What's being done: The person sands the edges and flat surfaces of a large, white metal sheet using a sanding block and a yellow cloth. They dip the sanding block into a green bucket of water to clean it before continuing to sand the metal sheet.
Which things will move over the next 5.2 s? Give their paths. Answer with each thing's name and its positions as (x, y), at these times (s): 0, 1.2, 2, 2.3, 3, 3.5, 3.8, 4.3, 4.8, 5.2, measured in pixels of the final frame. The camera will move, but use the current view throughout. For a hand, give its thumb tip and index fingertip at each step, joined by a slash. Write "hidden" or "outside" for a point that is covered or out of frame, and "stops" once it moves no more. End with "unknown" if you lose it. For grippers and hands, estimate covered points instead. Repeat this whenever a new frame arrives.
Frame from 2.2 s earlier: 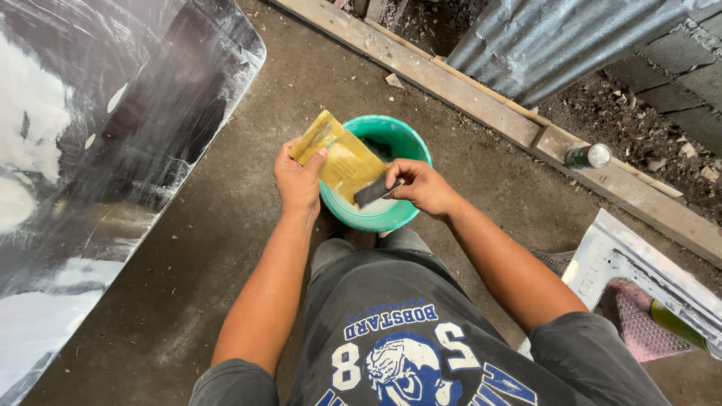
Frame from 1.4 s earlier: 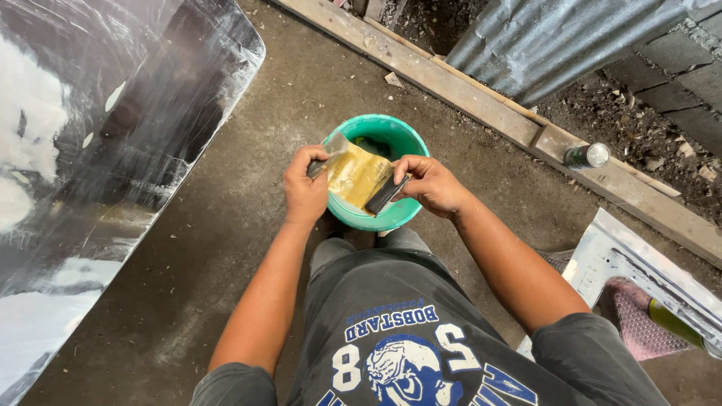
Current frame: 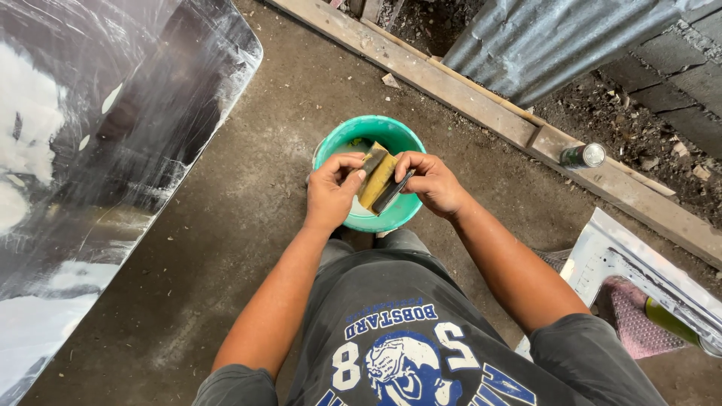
folded sandpaper sheet, gray with yellow backing: (376, 177) (373, 179) (379, 181) (378, 177) (377, 179) (372, 173) (369, 163) (377, 152) (380, 152) (392, 156)
small black sanding block: (391, 192) (391, 194) hidden hidden hidden hidden hidden hidden (393, 157) (406, 157)
left hand: (362, 173)/(362, 165) (369, 180)/(358, 165) (369, 181)/(377, 162) (370, 186)/(375, 160) (377, 182)/(378, 177) (364, 170)/(372, 169) (360, 166)/(368, 165) (381, 175)/(377, 158) (372, 170)/(369, 157) (376, 166)/(362, 145)
right hand: (404, 190)/(401, 179) (403, 192)/(401, 184) (384, 181)/(380, 166) (383, 173)/(385, 145) (385, 171)/(382, 164) (390, 163)/(384, 155) (389, 163)/(390, 158) (386, 167)/(378, 155) (397, 155)/(384, 147) (401, 154)/(395, 139)

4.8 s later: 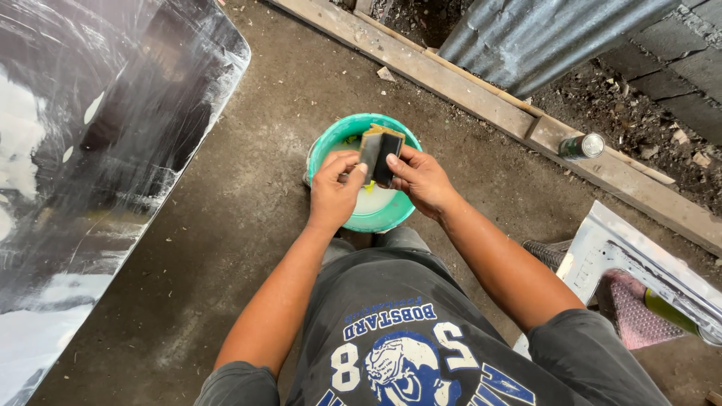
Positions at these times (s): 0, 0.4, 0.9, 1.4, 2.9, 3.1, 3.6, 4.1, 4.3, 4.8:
folded sandpaper sheet, gray with yellow backing: (375, 153) (387, 157) (386, 172) (364, 161) (380, 186) (379, 175) (375, 160) (376, 158) (381, 166) (384, 169)
small black sanding block: (388, 158) (401, 157) (406, 160) (413, 120) hidden hidden hidden hidden hidden hidden
left hand: (367, 172)/(363, 158) (370, 167)/(356, 146) (376, 182)/(357, 140) (355, 181)/(354, 179) (352, 175)/(363, 168) (343, 172)/(361, 168) (360, 172)/(358, 155) (369, 180)/(361, 150) (372, 179)/(371, 155) (368, 177)/(373, 166)
right hand: (392, 156)/(378, 148) (396, 154)/(389, 139) (405, 160)/(377, 141) (410, 130)/(400, 108) (395, 169)/(383, 161) (397, 166)/(387, 164) (389, 178)/(386, 134) (390, 169)/(386, 130) (390, 167)/(385, 129) (385, 168)/(391, 140)

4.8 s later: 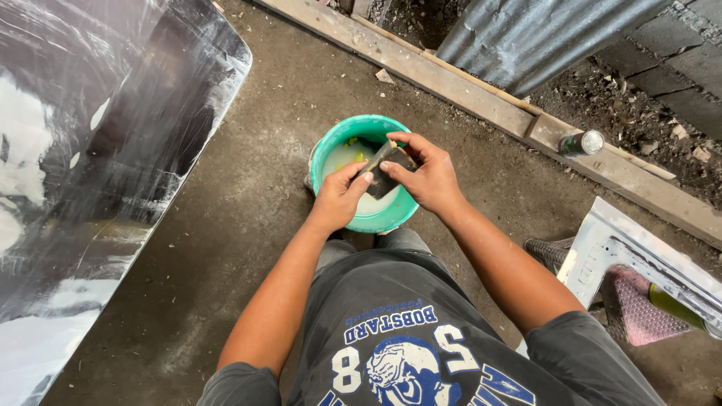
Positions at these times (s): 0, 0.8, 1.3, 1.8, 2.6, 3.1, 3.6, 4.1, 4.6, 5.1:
folded sandpaper sheet, gray with yellow backing: (384, 169) (382, 168) (387, 157) (362, 162) (340, 183) (344, 182) (340, 173) (377, 151) (582, 230) (552, 296)
yellow and gray cloth: (354, 144) (354, 144) (354, 144) (354, 144) hidden hidden (365, 161) (395, 137) (622, 278) (576, 340)
left hand: (368, 178)/(372, 167) (371, 175)/(370, 166) (386, 186)/(378, 162) (359, 170)/(365, 163) (340, 185)/(340, 180) (345, 184)/(345, 180) (344, 175)/(342, 174) (384, 155)/(388, 152) (569, 241)/(567, 238) (556, 297)/(551, 294)
right hand: (385, 169)/(390, 140) (385, 165)/(391, 163) (391, 161)/(390, 161) (370, 156)/(367, 150) (366, 189)/(360, 175) (370, 181)/(371, 175) (368, 159)/(365, 150) (402, 131)/(408, 138) (635, 278)/(647, 278) (547, 343)/(574, 337)

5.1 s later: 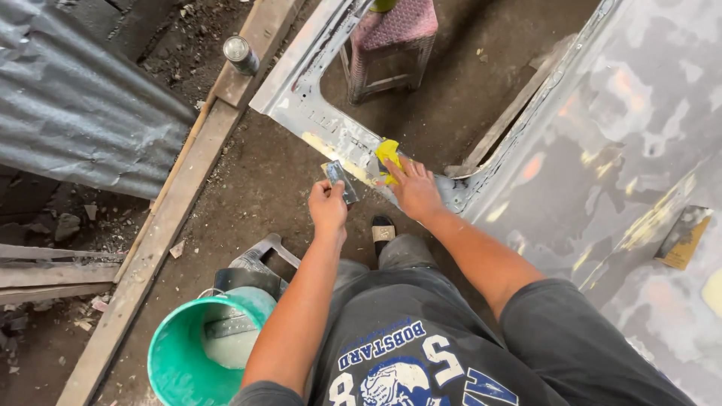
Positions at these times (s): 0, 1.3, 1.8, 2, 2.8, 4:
folded sandpaper sheet, gray with yellow backing: (340, 183) (280, 62) (298, 48) (301, 31) (329, 32) (343, 35)
yellow and gray cloth: (387, 161) (307, 74) outside (329, 40) (323, 23) (327, 3)
left hand: (340, 180)/(339, 182) (279, 64)/(276, 65) (297, 50)/(294, 52) (299, 33)/(297, 34) (316, 39)/(328, 16) (333, 4)/outside
right hand: (393, 186)/(387, 159) (306, 75)/(310, 51) outside (322, 42)/(337, 16) (336, 40)/(339, 38) (340, 33)/(357, 28)

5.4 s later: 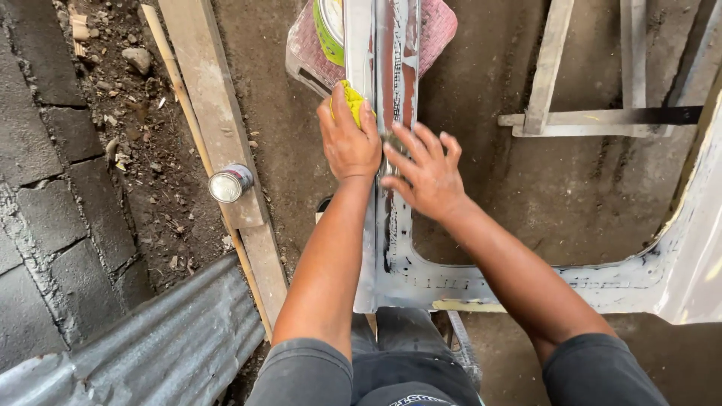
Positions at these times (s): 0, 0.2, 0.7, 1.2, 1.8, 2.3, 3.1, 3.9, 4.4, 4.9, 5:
folded sandpaper sheet, gray with yellow backing: (391, 160) (391, 102) hidden hidden hidden hidden (399, 103) hidden hidden (392, 76) hidden
right hand: (385, 177)/(390, 144) (386, 135)/(390, 98) (386, 194)/(388, 164) (390, 198)/(387, 171) (390, 179)/(387, 150) (390, 160)/(387, 128) (403, 132)/(397, 103) (398, 148)/(399, 122) (390, 143)/(392, 115) (391, 104)/(393, 72) (390, 149)/(390, 121)

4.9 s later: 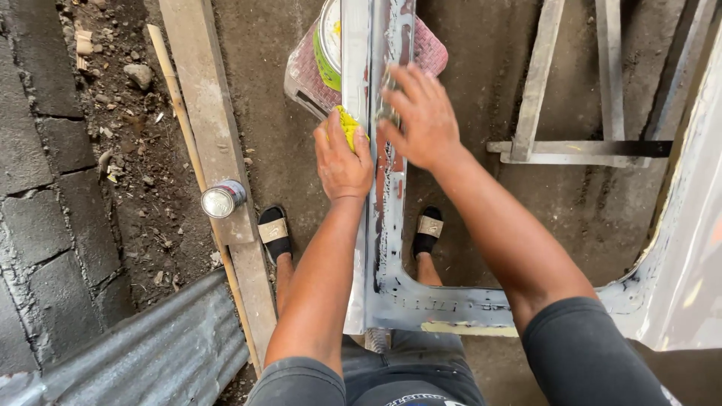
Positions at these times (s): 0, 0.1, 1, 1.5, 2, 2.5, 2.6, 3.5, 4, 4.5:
folded sandpaper sheet, gray with yellow backing: (387, 104) hidden hidden hidden (397, 238) (397, 251) (397, 251) (398, 258) (397, 252) hidden
yellow and gray cloth: (347, 127) (350, 129) (351, 135) (349, 161) stops
left hand: (361, 131)/(335, 109) (363, 132)/(335, 110) (365, 139)/(337, 118) (361, 165)/(332, 147) stops
right hand: (385, 130)/(389, 101) (383, 172)/(384, 146) (394, 211)/(390, 185) (397, 240)/(391, 215) (405, 248)/(398, 226) (405, 261)/(397, 242) (405, 239)/(398, 218) (405, 263)/(399, 243) (406, 258)/(401, 239) (406, 246)/(400, 225)

